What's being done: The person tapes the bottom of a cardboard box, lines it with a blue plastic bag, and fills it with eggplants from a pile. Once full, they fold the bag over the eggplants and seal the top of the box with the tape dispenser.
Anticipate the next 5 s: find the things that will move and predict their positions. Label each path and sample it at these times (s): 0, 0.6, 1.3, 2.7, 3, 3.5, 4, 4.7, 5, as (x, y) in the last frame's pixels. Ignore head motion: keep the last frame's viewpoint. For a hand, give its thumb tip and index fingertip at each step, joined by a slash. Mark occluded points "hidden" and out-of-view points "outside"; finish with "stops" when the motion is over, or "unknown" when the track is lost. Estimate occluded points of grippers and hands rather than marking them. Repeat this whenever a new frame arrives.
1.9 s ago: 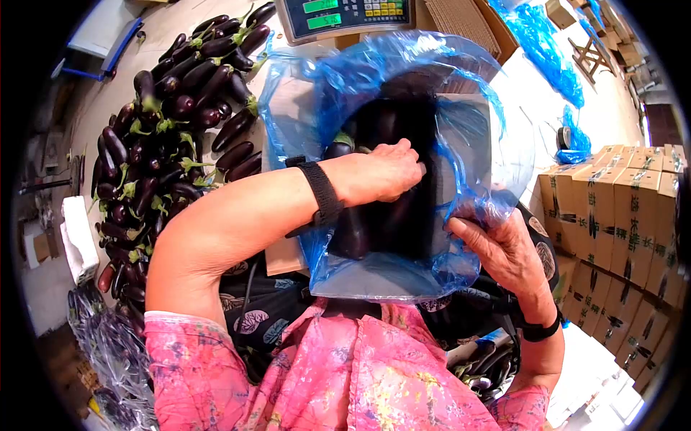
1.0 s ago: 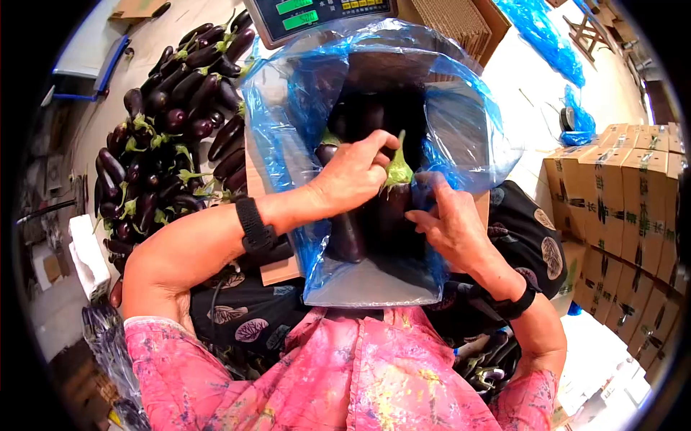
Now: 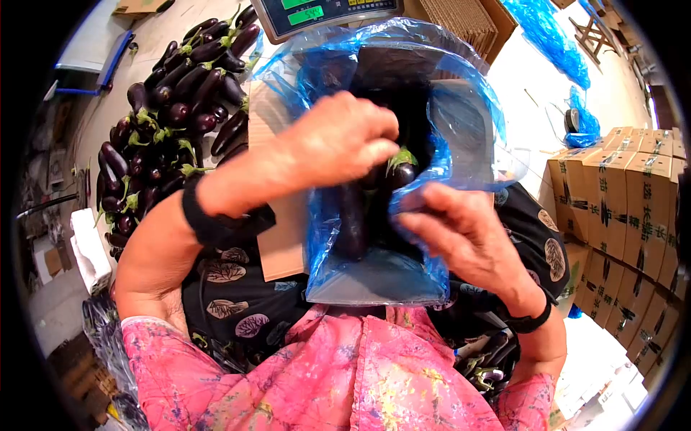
blue plastic bag: (383, 162) (378, 170) (396, 154) (380, 151) (376, 155) (376, 155) (376, 155) (376, 155) (369, 161)
eggplant with long bent stem: (402, 189) hidden hidden (401, 198) (401, 173) (396, 210) (385, 196) (391, 199) (391, 199)
left hand: (390, 155)/(389, 138) (370, 167)/(382, 146) (374, 149)/(389, 135) (384, 197)/(407, 177) (396, 158)/(393, 153) (381, 173)/(371, 165) (377, 170)/(381, 156) (361, 124)/(358, 100) (310, 58)/(307, 12)
right hand: (405, 219)/(405, 218) (554, 154)/(548, 153) (566, 112)/(568, 108) (453, 191)/(448, 168) (420, 197)/(425, 137) (402, 196)/(398, 151) (402, 196)/(402, 154) (411, 167)/(412, 115) (466, 83)/(487, 62)

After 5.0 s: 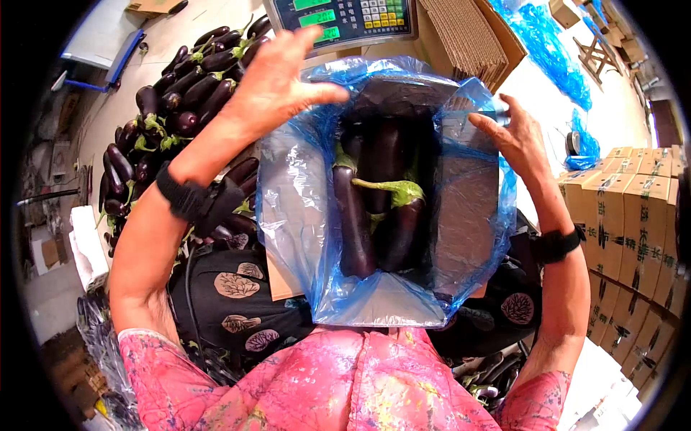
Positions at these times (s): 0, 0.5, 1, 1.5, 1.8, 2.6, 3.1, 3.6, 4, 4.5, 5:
blue plastic bag: (385, 194) (394, 206) (385, 239) (393, 244) (373, 206) (349, 191) (356, 193) (376, 223) (401, 223) (414, 219) (379, 219)
slender dark eggplant: (242, 170) (242, 170) (242, 170) (242, 170) (242, 170) (238, 173) (228, 172) (223, 176) (217, 163) (216, 182) (216, 182)
curved purple eggplant: hidden hidden (262, 196) (262, 196) (262, 196) (262, 196) (262, 196) (262, 196) (262, 196) (268, 194) (226, 175)
left hand: (332, 86)/(332, 38) (339, 205)/(347, 198) (306, 313)/(322, 298) (325, 225)/(334, 219) (253, 132)/(260, 134) (250, 198)/(238, 182) (230, 184)/(224, 185) (203, 179)/(216, 178) (204, 173)/(207, 160) (274, 204)/(265, 189) (219, 173)/(234, 169)
right hand: (478, 117)/(499, 96) (407, 244)/(396, 237) (466, 309)/(472, 269) (456, 276)/(462, 276) (446, 245)/(447, 242) (401, 222)/(396, 182) (401, 252)/(399, 248) (356, 361)/(354, 347) (379, 352)/(366, 345) (386, 345)/(375, 330) (433, 248)/(430, 220)

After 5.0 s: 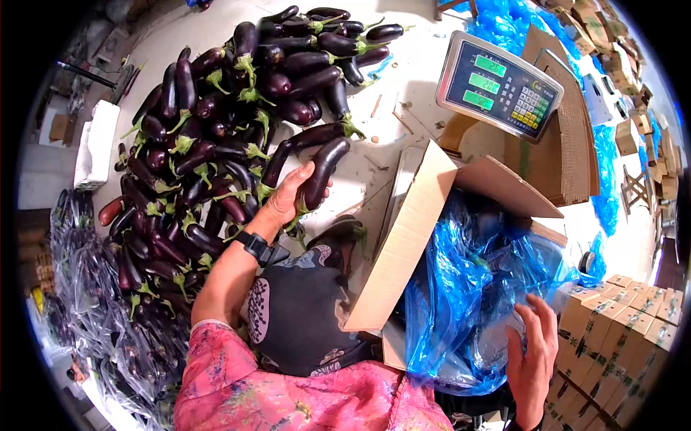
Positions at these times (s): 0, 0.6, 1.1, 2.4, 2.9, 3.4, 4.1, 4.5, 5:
blue plastic bag: (480, 296) (506, 305) (481, 299) (513, 274) (517, 296) (478, 276) (517, 286) (480, 265) (484, 272)
eggplant with long bent stem: hidden hidden (486, 299) (486, 299) (486, 299) (473, 308) (507, 301) stops
curved purple eggplant: (322, 172) (499, 336) (444, 246) (500, 339) (460, 255) (448, 278) (492, 339) (460, 254) (469, 254)
left hand: (314, 167)/(326, 168) (490, 355)/(505, 302) (442, 256)/(456, 208) (519, 336)/(509, 309) (483, 241)/(464, 214) (440, 294)/(469, 266) (472, 353)/(505, 320) (467, 262)/(460, 245) (485, 252)/(473, 234)
right hand: (513, 332)/(521, 313) (368, 385)/(351, 355) (468, 328)/(483, 302) (375, 351)/(359, 335) (423, 376)/(422, 368) (477, 264)/(474, 266) (534, 210)/(530, 181) (478, 226)/(479, 221) (473, 236)/(477, 224)

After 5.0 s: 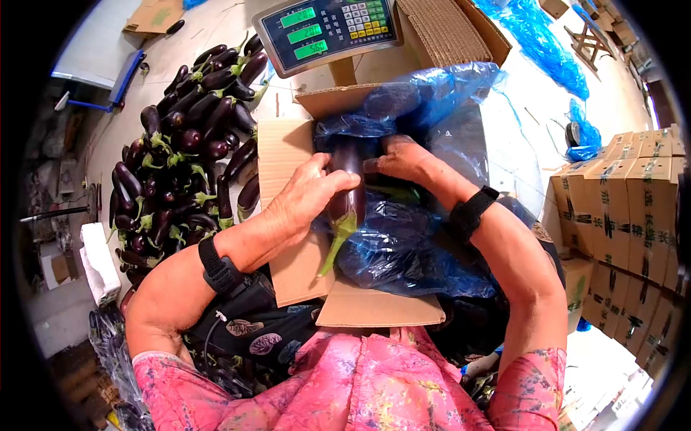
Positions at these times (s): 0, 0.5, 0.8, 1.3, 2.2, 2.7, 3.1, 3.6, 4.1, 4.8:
blue plastic bag: (408, 194) (412, 191) (424, 188) (425, 186) (413, 196) (400, 202) (396, 204) (382, 206) (412, 202) (413, 205)
eggplant with long bent stem: (404, 213) (404, 213) (404, 213) (404, 213) (404, 213) (404, 213) (404, 213) (404, 213) (404, 213) (401, 239)
curved purple eggplant: (347, 185) (350, 180) (369, 194) (410, 170) (410, 169) hidden hidden hidden hidden hidden
left hand: (355, 175)/(349, 164) (358, 168)/(355, 159) (375, 167)/(381, 166) (420, 165)/(391, 144) (387, 153)/(384, 142) (355, 220)/(359, 204) (307, 206)/(317, 197) (282, 290)/(290, 278) (334, 241)/(352, 204) (365, 190)/(378, 171)
right hand: (364, 166)/(374, 152) (395, 210)/(397, 197) (390, 263)/(384, 254) (392, 304)/(398, 291) (396, 226)/(394, 222) (402, 215)/(387, 205) (402, 198)/(398, 189) (386, 189)/(394, 186) (449, 138)/(449, 104) (393, 238)/(398, 214)

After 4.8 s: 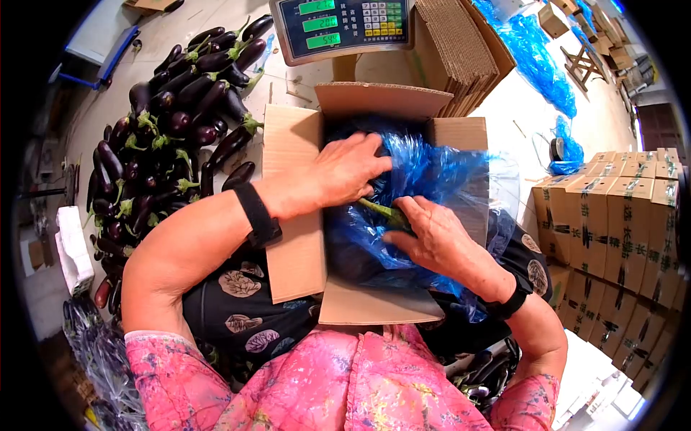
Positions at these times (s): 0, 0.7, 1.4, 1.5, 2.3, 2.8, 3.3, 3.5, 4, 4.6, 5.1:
blue plastic bag: (416, 205) (409, 213) (409, 207) (409, 208) (405, 204) (404, 212) (389, 201) (383, 208) (384, 207) (379, 204) (387, 209)
eggplant with long bent stem: (405, 237) (428, 234) (433, 241) (433, 240) (401, 232) hidden hidden hidden hidden hidden hidden
left hand: (367, 188)/(382, 169) (351, 163)/(352, 152) (320, 117)/(320, 122) (312, 105)/(312, 113) (367, 234)/(379, 212) (373, 202)/(401, 160) (379, 217)/(406, 187) (400, 237)/(408, 209) (395, 168)/(371, 185) (393, 174)/(364, 188) (405, 180)/(379, 189)
right hand: (395, 236)/(402, 213) (421, 188)/(417, 180) (430, 196)/(425, 181) (428, 197)/(424, 181) (408, 178)/(411, 165) (426, 218)/(423, 211) (446, 262)/(454, 241) (421, 264)/(426, 258) (428, 198)/(425, 190) (399, 160)/(396, 148) (431, 182)/(422, 179)

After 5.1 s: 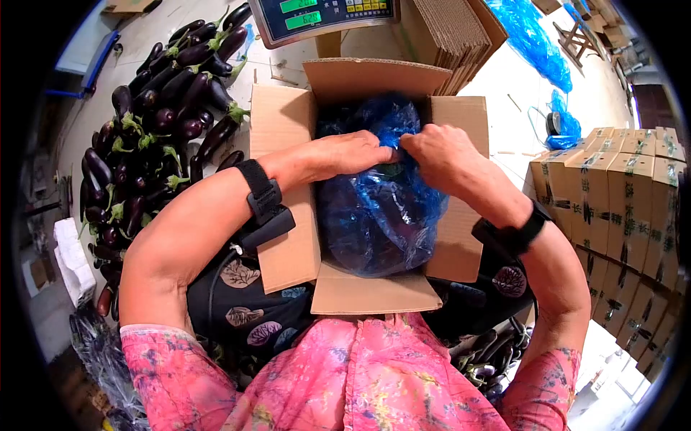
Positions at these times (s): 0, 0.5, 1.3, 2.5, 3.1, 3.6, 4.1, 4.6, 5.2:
left hand: (397, 157)/(371, 168) (392, 178)/(384, 163) (349, 181)/(359, 171) (348, 169)/(352, 167) (399, 145)/(405, 130) (416, 158)/(403, 128) (425, 139)/(410, 122) (416, 131)/(416, 109) (387, 154)/(413, 124)
right hand: (425, 158)/(415, 156) (406, 242)/(408, 230) (361, 236)/(362, 232) (372, 216)/(373, 208) (371, 238)/(374, 231) (389, 242)/(387, 219) (393, 228)/(389, 185) (390, 193)/(387, 180) (389, 180)/(392, 181)

